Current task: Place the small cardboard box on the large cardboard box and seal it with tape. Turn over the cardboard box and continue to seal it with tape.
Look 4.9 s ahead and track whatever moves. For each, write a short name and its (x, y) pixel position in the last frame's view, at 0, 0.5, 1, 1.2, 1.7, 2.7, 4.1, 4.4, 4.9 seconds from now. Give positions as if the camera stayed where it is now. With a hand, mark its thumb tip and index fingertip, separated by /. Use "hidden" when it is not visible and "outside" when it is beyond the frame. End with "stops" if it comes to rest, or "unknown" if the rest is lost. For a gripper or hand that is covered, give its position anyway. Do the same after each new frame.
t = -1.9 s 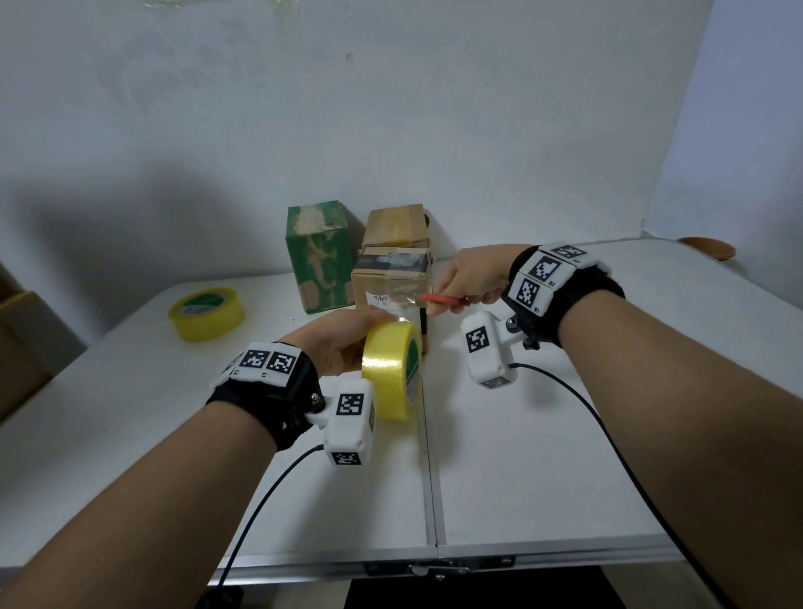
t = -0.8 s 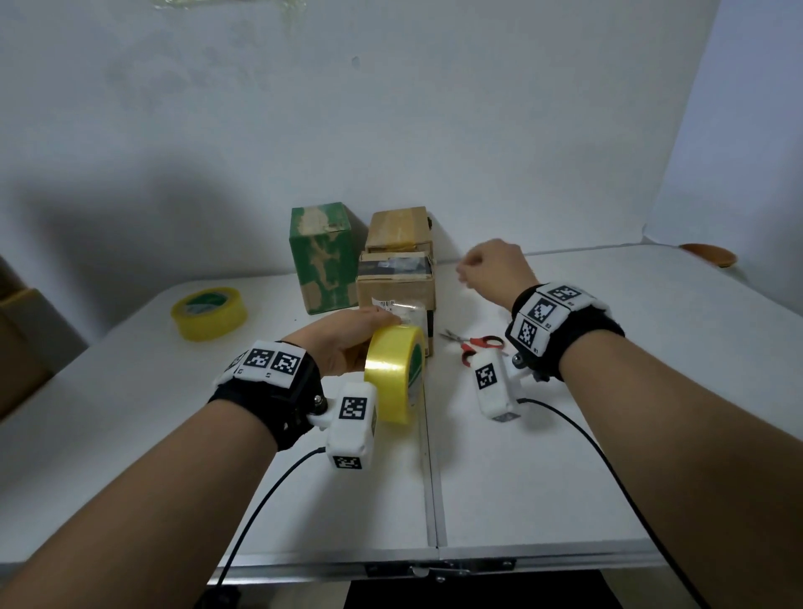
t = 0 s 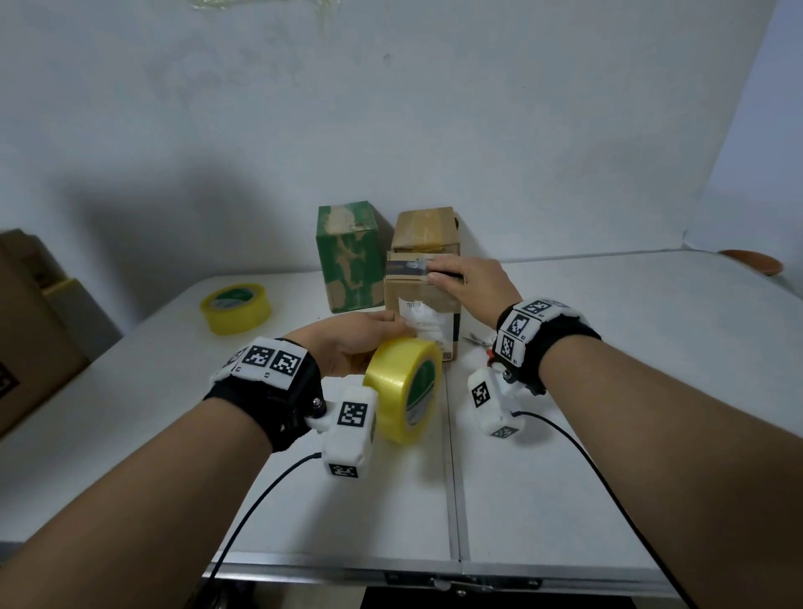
yellow tape roll: (404, 389) (287, 358) (298, 365) (293, 359) (293, 359) (293, 359) (293, 359) (293, 359) (281, 360)
small cardboard box with white label and black tape: (422, 305) (422, 305) (422, 305) (422, 305) (427, 308) (438, 292) (422, 339) stops
left hand: (420, 332)/(421, 336) (319, 310)/(312, 312) (328, 348)/(327, 320) (345, 326)/(331, 294) (431, 303)/(428, 259) (422, 290)/(413, 294) (400, 342)/(404, 325) (401, 343)/(408, 325) (322, 351)/(303, 335)
right hand: (429, 274)/(424, 265) (426, 287)/(425, 265) (444, 308)/(428, 264) (448, 305)/(428, 263) (447, 306)/(426, 266) (459, 261)/(470, 284) (425, 322)/(420, 324) (424, 321)/(420, 323) (421, 320)/(405, 322)

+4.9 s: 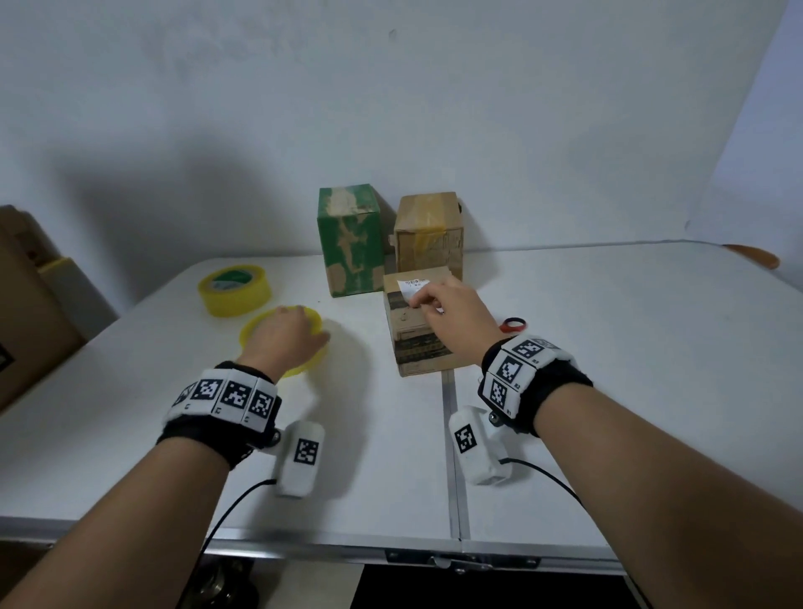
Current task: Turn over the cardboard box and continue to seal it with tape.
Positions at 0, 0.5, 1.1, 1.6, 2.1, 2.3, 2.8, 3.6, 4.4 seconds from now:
yellow tape roll: (284, 342) (317, 281) (388, 251) (415, 255) (461, 271) (476, 255) (509, 260) (506, 283) (519, 334)
left hand: (324, 334)/(304, 318) (340, 312)/(325, 304) (346, 196)/(361, 200) (395, 219)/(393, 222) (430, 202)/(424, 208) (436, 181)/(434, 189) (364, 316)/(418, 288) (407, 331)/(402, 309) (421, 252)/(423, 268)
right hand: (424, 304)/(408, 307) (402, 262)/(397, 269) (393, 278)/(394, 254) (394, 266)/(405, 258) (429, 219)/(439, 213) (439, 202)/(444, 209) (506, 202)/(497, 207) (502, 225)/(492, 231) (474, 271)/(467, 281)

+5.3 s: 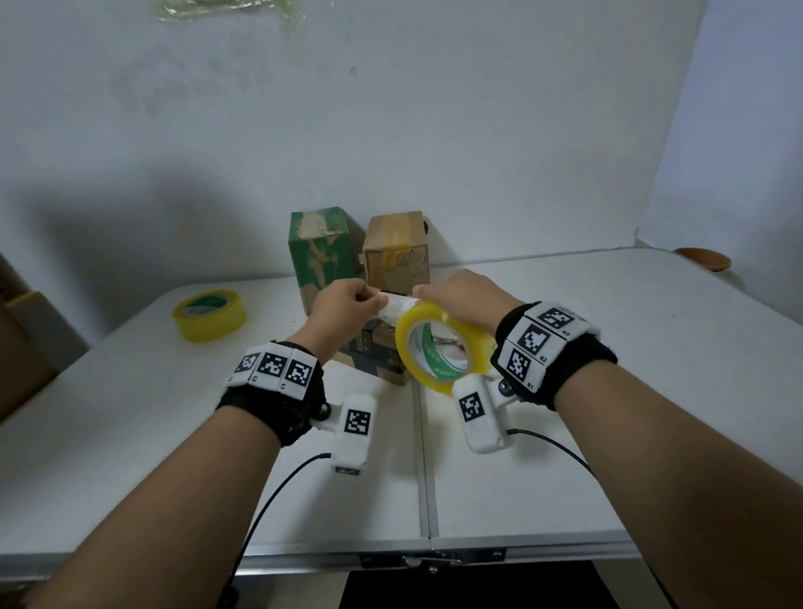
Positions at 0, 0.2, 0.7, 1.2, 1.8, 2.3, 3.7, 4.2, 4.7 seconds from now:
yellow tape roll: (443, 348) (447, 357) (446, 357) (445, 358) (440, 361) (440, 360) (389, 251) (357, 245) (365, 247)
small cardboard box with white label and black tape: (380, 339) (380, 339) (380, 339) (380, 339) (380, 339) (380, 339) (387, 329) (367, 327) (380, 324)
left hand: (383, 291)/(379, 302) (371, 285)/(367, 295) (369, 297)/(363, 305) (370, 303)/(361, 310) (375, 320)/(388, 307) (391, 345)/(403, 319) (362, 289)/(371, 306) (375, 325)/(347, 264) (376, 319)/(354, 269)
right hand: (416, 290)/(438, 307) (416, 307)/(437, 316) (414, 315)/(432, 313) (412, 320)/(431, 314) (407, 317)/(425, 302) (406, 316)/(424, 300) (378, 182)/(386, 188) (334, 165)/(369, 210) (362, 184)/(357, 230)

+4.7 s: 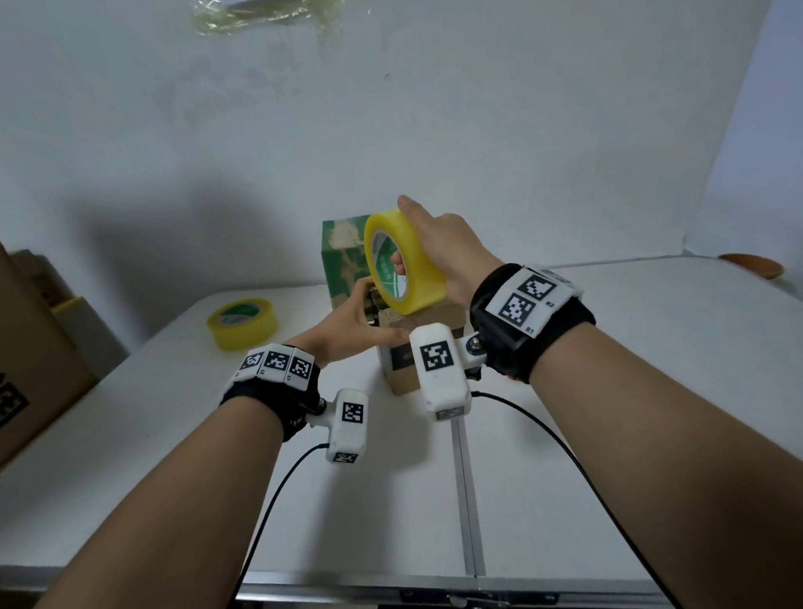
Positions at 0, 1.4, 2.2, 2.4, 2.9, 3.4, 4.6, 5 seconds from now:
yellow tape roll: (404, 261) (438, 368) (426, 368) (426, 368) (426, 368) (426, 368) (405, 400) (412, 398)
red-handled scissors: (521, 367) (521, 367) (499, 359) (493, 359) (488, 282) (412, 282) (412, 279) (420, 254)
small cardboard box with white label and black tape: (418, 342) (419, 331) (420, 327) stops
left hand: (413, 336)/(388, 281) (397, 332)/(399, 282) (410, 305)/(399, 283) (408, 305)/(399, 282) (410, 307)/(402, 281) (409, 304)/(402, 272) (408, 340)/(400, 355) (406, 345)/(408, 346)
right hand: (401, 196)/(395, 244) (428, 307)/(423, 348) (507, 369)/(507, 363) (500, 374)/(511, 374) (480, 295)/(493, 279) (410, 303)/(405, 282) (409, 290)/(419, 278) (417, 270)/(416, 257)

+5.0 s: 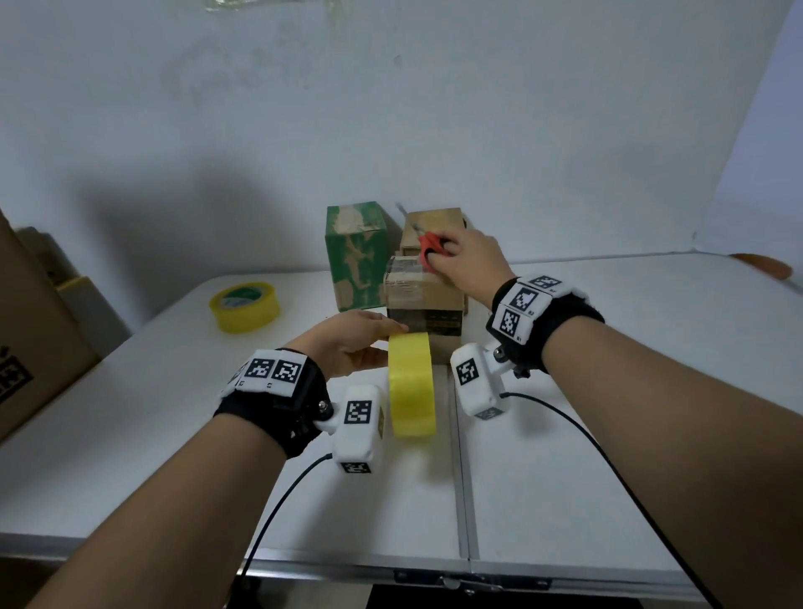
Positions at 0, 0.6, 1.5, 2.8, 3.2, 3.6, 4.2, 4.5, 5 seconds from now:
yellow tape roll: (412, 384) (410, 388) (408, 389) (414, 394) (407, 390) (370, 376) (289, 353) (297, 343) (297, 343)
red-handled scissors: (424, 239) (465, 308) (455, 315) (496, 366) (508, 369) stops
left hand: (407, 332)/(409, 333) (402, 333)/(405, 333) (406, 333)/(410, 337) (410, 334)/(414, 336) (406, 333)/(409, 337) (381, 329)/(384, 333) (325, 336)/(324, 329) (349, 283)/(344, 296) (412, 293)/(425, 289)
right hand: (421, 257)/(420, 243) (452, 314)/(465, 324) (449, 328)/(455, 327) (520, 374)/(514, 366) (429, 256)/(416, 253) (394, 277)/(389, 263) (399, 300)/(391, 260) (418, 249)/(403, 257) (418, 252)/(396, 266)

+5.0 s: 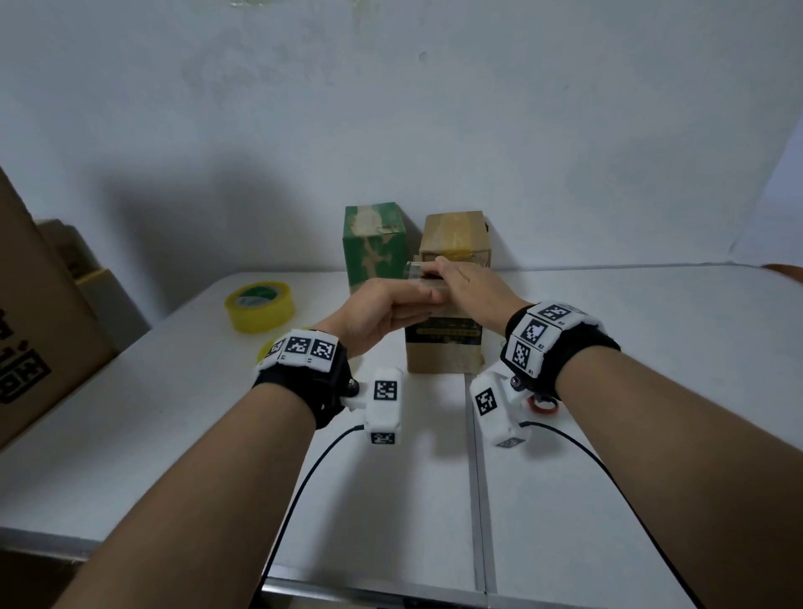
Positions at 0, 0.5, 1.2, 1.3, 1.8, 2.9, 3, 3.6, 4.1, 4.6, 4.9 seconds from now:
yellow tape roll: (313, 369) (313, 369) (313, 369) (313, 369) (313, 369) (302, 372) (301, 372) (336, 274) (454, 250) (484, 253) (489, 258)
small cardboard box with white label and black tape: (444, 319) (444, 319) (421, 306) (428, 297) (425, 304) (437, 346) stops
left hand: (432, 301)/(446, 296) (399, 283)/(394, 252) (419, 273)/(382, 267) (407, 270)/(396, 275) (424, 292)/(411, 285) (333, 353)/(297, 357) (340, 353)/(301, 364) (355, 293)/(350, 278) (388, 223)/(396, 228) (419, 209)/(428, 220) (423, 225)/(429, 199)
right hand: (440, 258)/(416, 271) (501, 224)/(475, 234) (453, 268)/(449, 260) (451, 274)/(471, 262) (435, 303)/(456, 299) (460, 288)/(465, 323) (467, 281)/(473, 308) (460, 243)/(449, 256) (424, 264)/(432, 254) (428, 275)/(437, 269) (429, 280)/(440, 276)

